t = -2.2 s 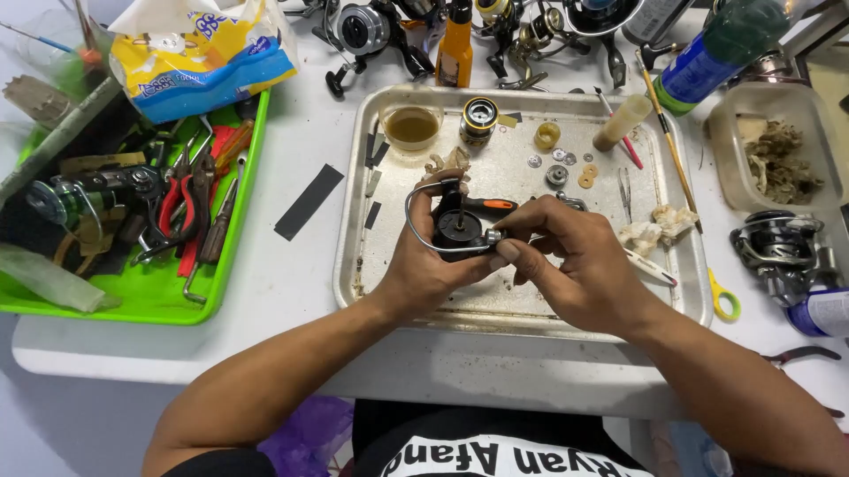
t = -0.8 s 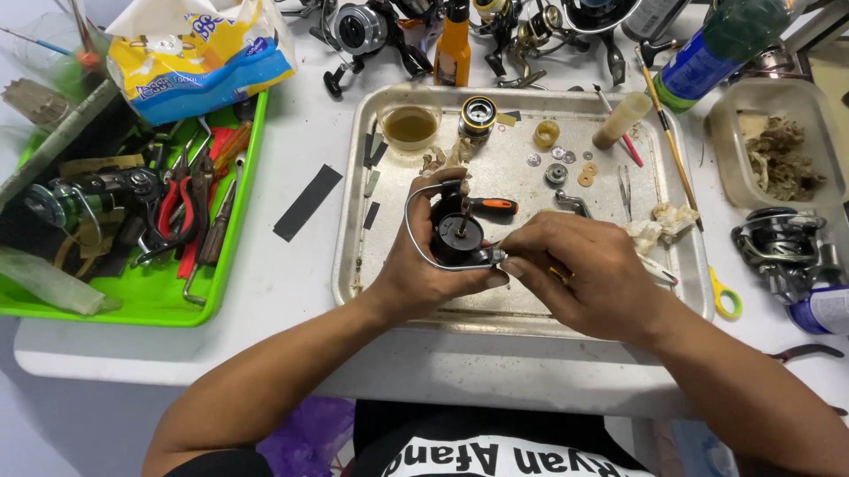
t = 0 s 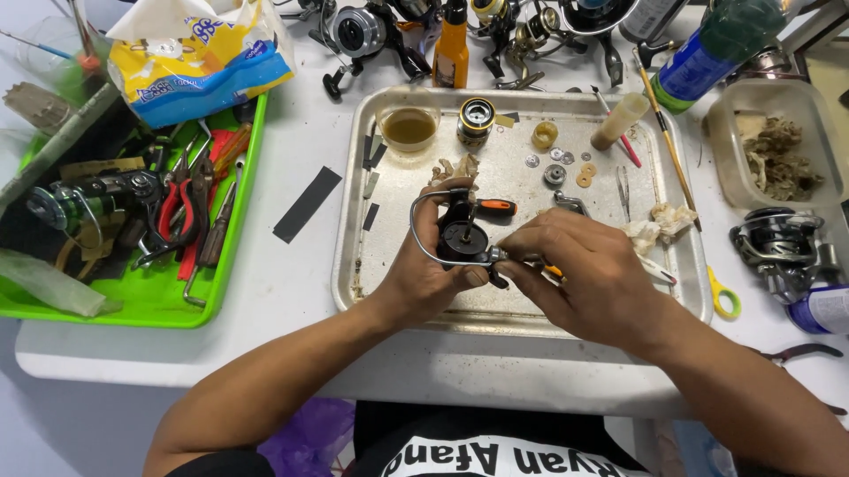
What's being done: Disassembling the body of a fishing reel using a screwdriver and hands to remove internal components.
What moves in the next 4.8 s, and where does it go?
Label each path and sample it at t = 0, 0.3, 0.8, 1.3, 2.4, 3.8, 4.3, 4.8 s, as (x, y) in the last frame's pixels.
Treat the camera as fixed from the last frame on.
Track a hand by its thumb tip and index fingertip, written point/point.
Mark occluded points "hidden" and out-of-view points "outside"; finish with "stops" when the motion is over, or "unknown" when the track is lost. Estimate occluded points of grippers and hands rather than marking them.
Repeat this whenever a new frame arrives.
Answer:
black spinning reel body with bail wire: (462, 242) (458, 244) (450, 238) (383, 179) (415, 190) (425, 203) (428, 214) (412, 226)
crumpled stained tissue: (455, 171) (461, 172) (443, 162) (347, 101) (392, 125) (409, 130) (419, 143) (385, 126)
small metal ring: hidden (510, 241) (532, 230) hidden hidden hidden (472, 180) (472, 180)
left hand: (481, 276)/(468, 179) (460, 254)/(466, 174) (445, 238)/(453, 168) (370, 170)/(353, 109) (435, 203)/(415, 134) (443, 222)/(427, 149) (427, 204)/(433, 153) (445, 307)/(404, 152)
right hand: (503, 257)/(499, 252) (514, 247)/(508, 235) (540, 239)/(523, 228) (505, 217)/(504, 206) (454, 186)/(460, 182) (460, 211)/(461, 206) (450, 241)/(463, 219) (454, 268)/(463, 246)

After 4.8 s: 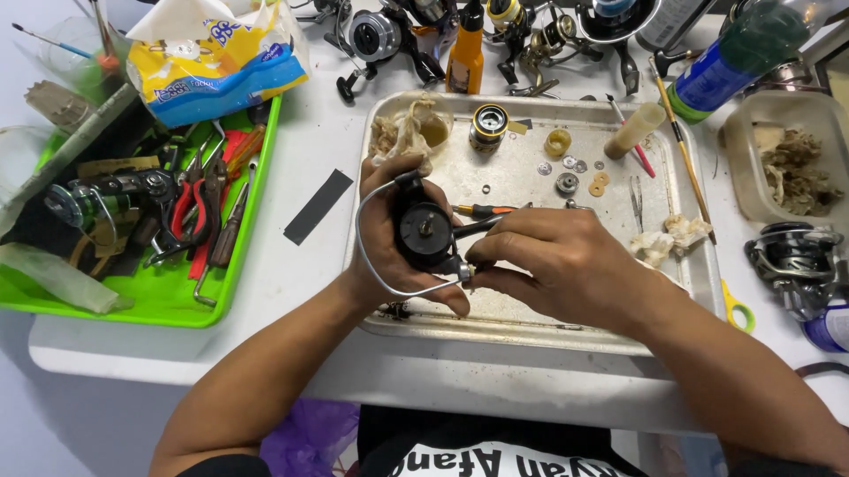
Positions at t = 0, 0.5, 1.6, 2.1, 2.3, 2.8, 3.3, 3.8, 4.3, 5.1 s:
black spinning reel body with bail wire: (426, 235) (429, 259) (434, 213) (447, 223) (437, 219) (484, 177) (474, 180) (442, 201) (432, 209) (432, 221)
yellow screwdriver: (599, 305) (599, 305) (599, 305) (599, 305) (599, 305) (599, 305) (599, 305) (599, 305) (599, 305) (565, 282)
crumpled stained tissue: (402, 135) (386, 171) (419, 139) (438, 147) (423, 141) (415, 152) (431, 218) hidden hidden hidden
left hand: (457, 317)/(420, 161) (460, 318)/(423, 211) (472, 232)/(436, 156) (484, 249)/(456, 162) (453, 214)/(441, 150) (417, 148)/(420, 176) (423, 209)/(421, 193) (430, 179)/(455, 172) (423, 189)/(447, 158) (409, 167)/(449, 202)
right hand: (467, 278)/(476, 256) (485, 296)/(482, 257) (493, 222)/(496, 212) (498, 244)/(494, 207) (492, 259)/(508, 184) (552, 198)/(558, 176) (530, 208)/(536, 190) (486, 236)/(500, 220) (484, 238)/(491, 202) (572, 303)/(597, 283)

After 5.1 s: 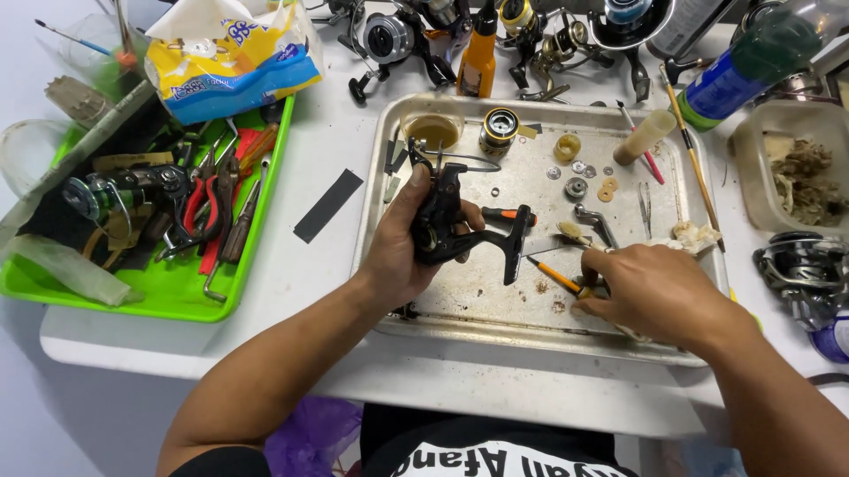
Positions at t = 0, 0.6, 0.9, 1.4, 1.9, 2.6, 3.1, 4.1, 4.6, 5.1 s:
black spinning reel body with bail wire: (442, 223) (453, 233) (458, 233) (460, 230) (455, 221) (457, 218) (448, 207) (442, 202) (437, 202) (444, 208)
yellow screwdriver: (573, 286) (597, 239) (602, 254) (587, 269) (578, 256) (576, 256) (566, 234) (557, 248) (564, 226) (583, 224)
left hand: (421, 169)/(459, 204) (432, 187)/(478, 225) (449, 200)/(458, 207) (467, 211)/(461, 205) (478, 219)/(453, 201) (490, 225)/(458, 200) (478, 202)/(449, 193) (469, 195)/(437, 182) (468, 189)/(435, 182) (469, 191)/(446, 188)
right hand: (578, 307)/(604, 288) (604, 253)/(588, 236) (612, 272)/(594, 248) (587, 290)/(568, 257) (581, 276)/(566, 254) (559, 288)/(534, 237) (545, 270)/(524, 220) (559, 262)/(522, 236) (568, 242)/(565, 209) (670, 180)/(610, 185)

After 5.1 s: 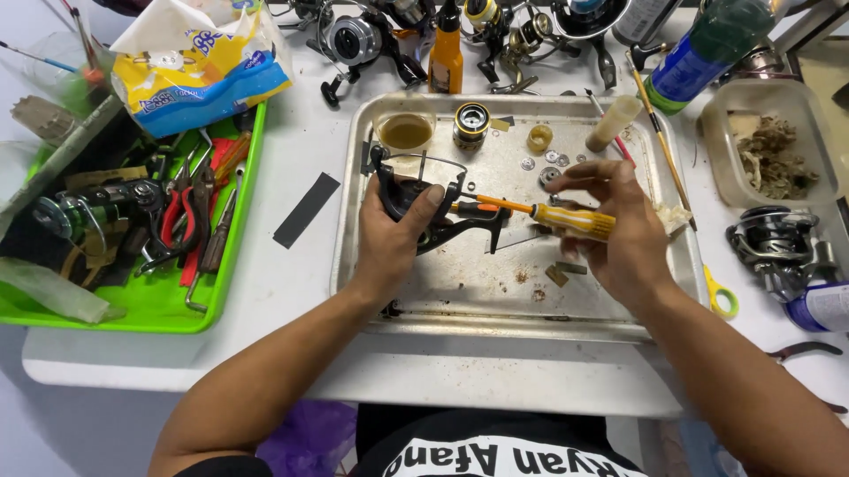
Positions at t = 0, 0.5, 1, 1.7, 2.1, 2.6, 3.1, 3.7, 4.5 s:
yellow screwdriver: (540, 212) (537, 204) (532, 199) (532, 199) (535, 196) (533, 195) (524, 191) (530, 183) (541, 192)
left hand: (436, 186)/(415, 186) (433, 178)/(405, 177) (427, 176)/(404, 180) (431, 180)/(403, 181) (431, 181)/(403, 181) (435, 180)/(404, 182) (419, 169)/(392, 174) (429, 167)/(403, 177) (394, 157)/(403, 178)
right hand: (630, 164)/(576, 172) (613, 164)/(565, 189) (620, 171)/(568, 187) (609, 174)/(572, 180) (593, 179)/(585, 163) (610, 169)/(572, 169) (565, 211)/(577, 166) (571, 191)/(564, 174) (565, 199)/(558, 176)

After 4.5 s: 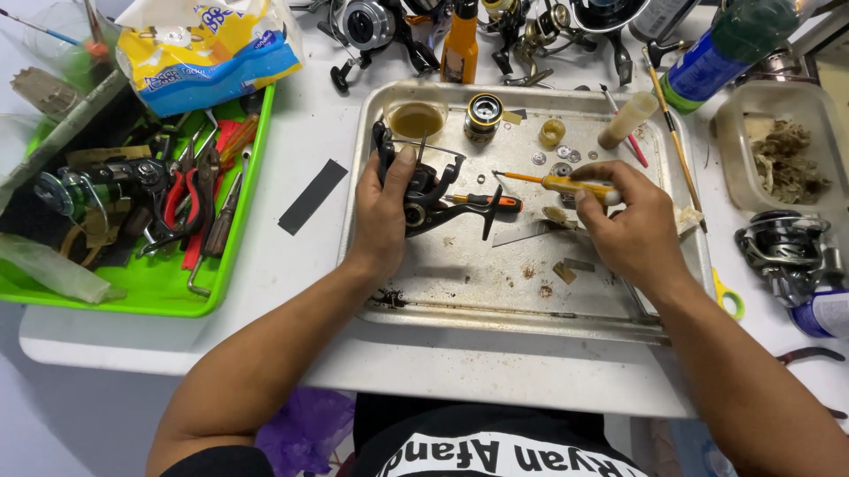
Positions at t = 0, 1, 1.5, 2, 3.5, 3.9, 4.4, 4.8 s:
black spinning reel body with bail wire: (418, 193) (447, 217) (449, 216) (455, 232) (458, 195) (474, 198) (440, 185) (445, 186)
yellow screwdriver: (554, 184) (552, 186) (566, 180) (510, 156) (548, 170) (562, 154) (545, 207) (563, 220)
left hand: (411, 141)/(418, 163) (459, 181)/(471, 159) (460, 182)/(474, 159) (473, 195)/(491, 173) (453, 193)/(461, 143) (482, 225)/(470, 167) (454, 194)/(459, 143) (447, 202)/(454, 142)
right hand: (579, 193)/(573, 169) (569, 207)/(565, 175) (583, 198)/(574, 176) (494, 189)/(499, 173) (524, 187)/(532, 172) (551, 170)/(547, 162) (542, 227)/(547, 197) (564, 243)/(567, 210)

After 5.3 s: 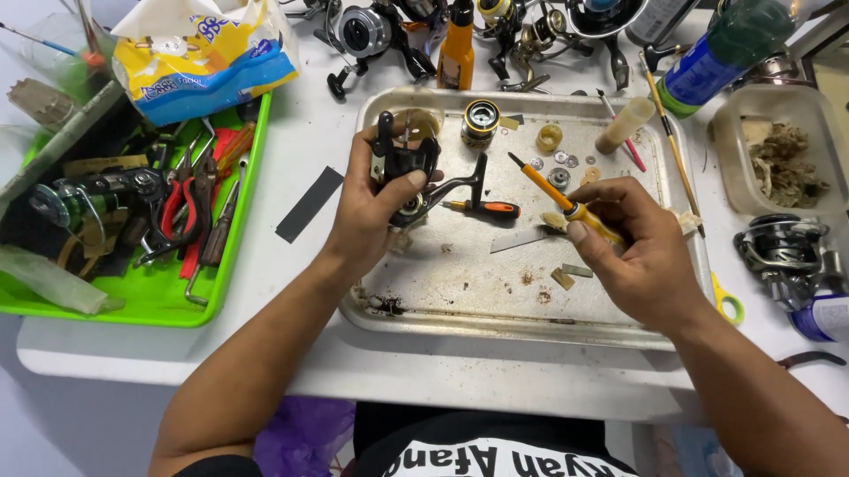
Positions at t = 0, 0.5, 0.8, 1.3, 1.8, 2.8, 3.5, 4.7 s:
black spinning reel body with bail wire: (405, 176) (386, 165) (365, 160) (418, 189) (424, 196) (429, 203) (427, 201) (417, 195)
yellow screwdriver: (572, 209) (564, 216) (563, 211) (544, 233) (540, 236) (537, 249) (537, 234) (538, 229)
left hand: (420, 177)/(403, 129) (371, 157)/(375, 96) (357, 145)/(351, 87) (454, 203)/(415, 133) (461, 210)/(429, 146) (466, 220)/(438, 153) (461, 214)/(436, 164) (455, 207)/(415, 160)
right hand: (571, 229)/(575, 203) (567, 236)/(564, 204) (567, 229)/(561, 199) (548, 248)/(540, 223) (545, 252)/(537, 226) (538, 267)/(513, 232) (540, 232)/(515, 216) (565, 250)/(552, 200)

